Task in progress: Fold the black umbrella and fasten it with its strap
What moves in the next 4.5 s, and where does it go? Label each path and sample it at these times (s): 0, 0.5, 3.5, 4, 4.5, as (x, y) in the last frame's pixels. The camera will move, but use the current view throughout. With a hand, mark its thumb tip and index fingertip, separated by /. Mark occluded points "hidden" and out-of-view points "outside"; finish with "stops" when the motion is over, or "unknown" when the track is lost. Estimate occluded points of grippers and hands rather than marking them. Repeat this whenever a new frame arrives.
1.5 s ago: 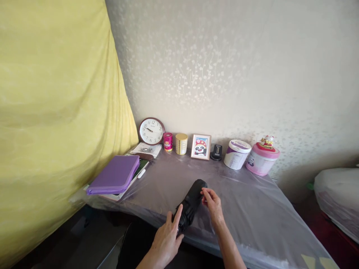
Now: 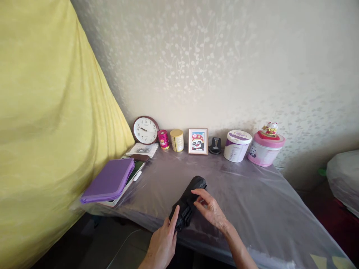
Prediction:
black folding umbrella: (189, 202) (189, 200) (200, 194) (206, 202) (205, 204)
right hand: (196, 202)/(192, 194) (216, 205)/(213, 202) (228, 219)/(227, 222) (248, 206)/(243, 207) (215, 199)/(206, 194)

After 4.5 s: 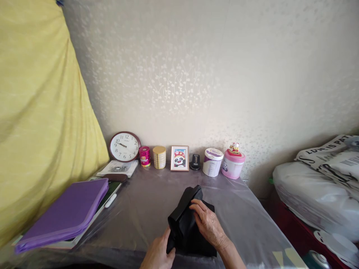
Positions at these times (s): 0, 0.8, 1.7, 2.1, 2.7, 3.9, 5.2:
left hand: (171, 249)/(171, 225) (172, 256)/(175, 224) (172, 247)/(170, 222) (173, 262)/(175, 233) (173, 260)/(179, 226) (174, 259)/(180, 227) (175, 261)/(175, 228)
right hand: (198, 213)/(189, 209) (199, 201)/(193, 202) (197, 194)/(189, 192) (180, 199)/(176, 199) (179, 201)/(175, 201) (190, 186)/(192, 190) (183, 193)/(182, 197)

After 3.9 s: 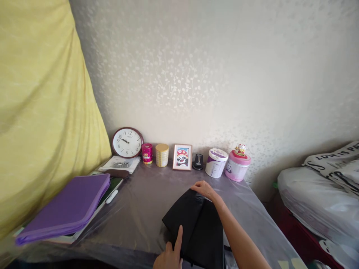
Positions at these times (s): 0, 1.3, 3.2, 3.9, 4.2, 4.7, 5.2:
left hand: (175, 261)/(181, 228) (175, 263)/(176, 229) (181, 254)/(177, 229) (189, 254)/(190, 226) (183, 255)/(186, 227) (180, 256)/(183, 225) (175, 257)/(182, 226)
right hand: (193, 187)/(194, 191) (186, 193)/(184, 197) (184, 202)/(186, 197) (178, 209)/(174, 214) (182, 215)/(176, 216) (187, 200)/(182, 200) (205, 194)/(203, 191)

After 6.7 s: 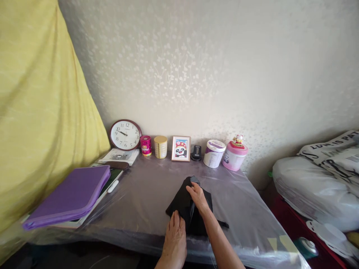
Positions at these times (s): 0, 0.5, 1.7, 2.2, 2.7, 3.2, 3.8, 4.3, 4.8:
left hand: (177, 237)/(182, 218) (178, 231)/(177, 215) (180, 242)/(184, 208) (178, 241)/(183, 207) (177, 238)/(180, 207) (177, 239)/(180, 207) (181, 240)/(180, 211) (176, 233)/(175, 214) (181, 240)/(186, 211)
right hand: (187, 186)/(188, 182) (184, 188)/(183, 186) (189, 184)/(184, 181) (207, 184)/(204, 183) (211, 196)/(208, 199) (207, 189)/(205, 192) (190, 182)/(189, 181) (183, 186)/(182, 185) (185, 197)/(179, 196)

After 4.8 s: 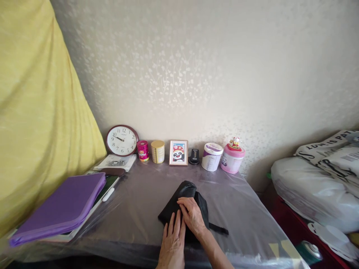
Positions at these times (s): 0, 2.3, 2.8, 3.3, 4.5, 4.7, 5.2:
black folding umbrella: (185, 209) (199, 211) (190, 213) (185, 211) (189, 217) stops
left hand: (179, 249)/(184, 218) (173, 241)/(170, 200) (171, 236)/(164, 206) (170, 242)/(167, 209) (171, 248)/(170, 214) (171, 250)/(171, 217) (171, 244)/(169, 221)

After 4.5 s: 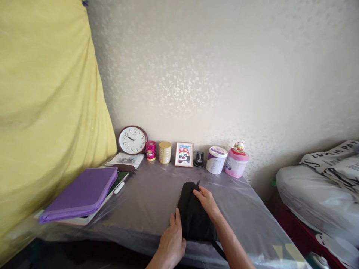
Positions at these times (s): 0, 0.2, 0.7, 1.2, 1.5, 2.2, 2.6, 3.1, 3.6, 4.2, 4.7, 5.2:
left hand: (177, 241)/(177, 210) (177, 243)/(178, 213) (177, 236)/(176, 215) (181, 241)/(187, 213) (176, 248)/(185, 214) (174, 252)/(185, 214) (173, 245)/(184, 213) (173, 247)/(183, 212) (175, 249)/(181, 214) (179, 238)/(180, 219) (184, 239)/(188, 213) (176, 251)/(186, 214)
right hand: (194, 190)/(194, 195) (185, 190)/(184, 190) (182, 194)/(182, 191) (179, 195)/(176, 198) (182, 202)/(178, 202) (196, 183)/(194, 183) (215, 200)/(212, 204) (208, 207)/(208, 209) (191, 190)/(189, 193) (183, 194)/(182, 192) (181, 201)/(176, 203) (186, 195)/(181, 195)

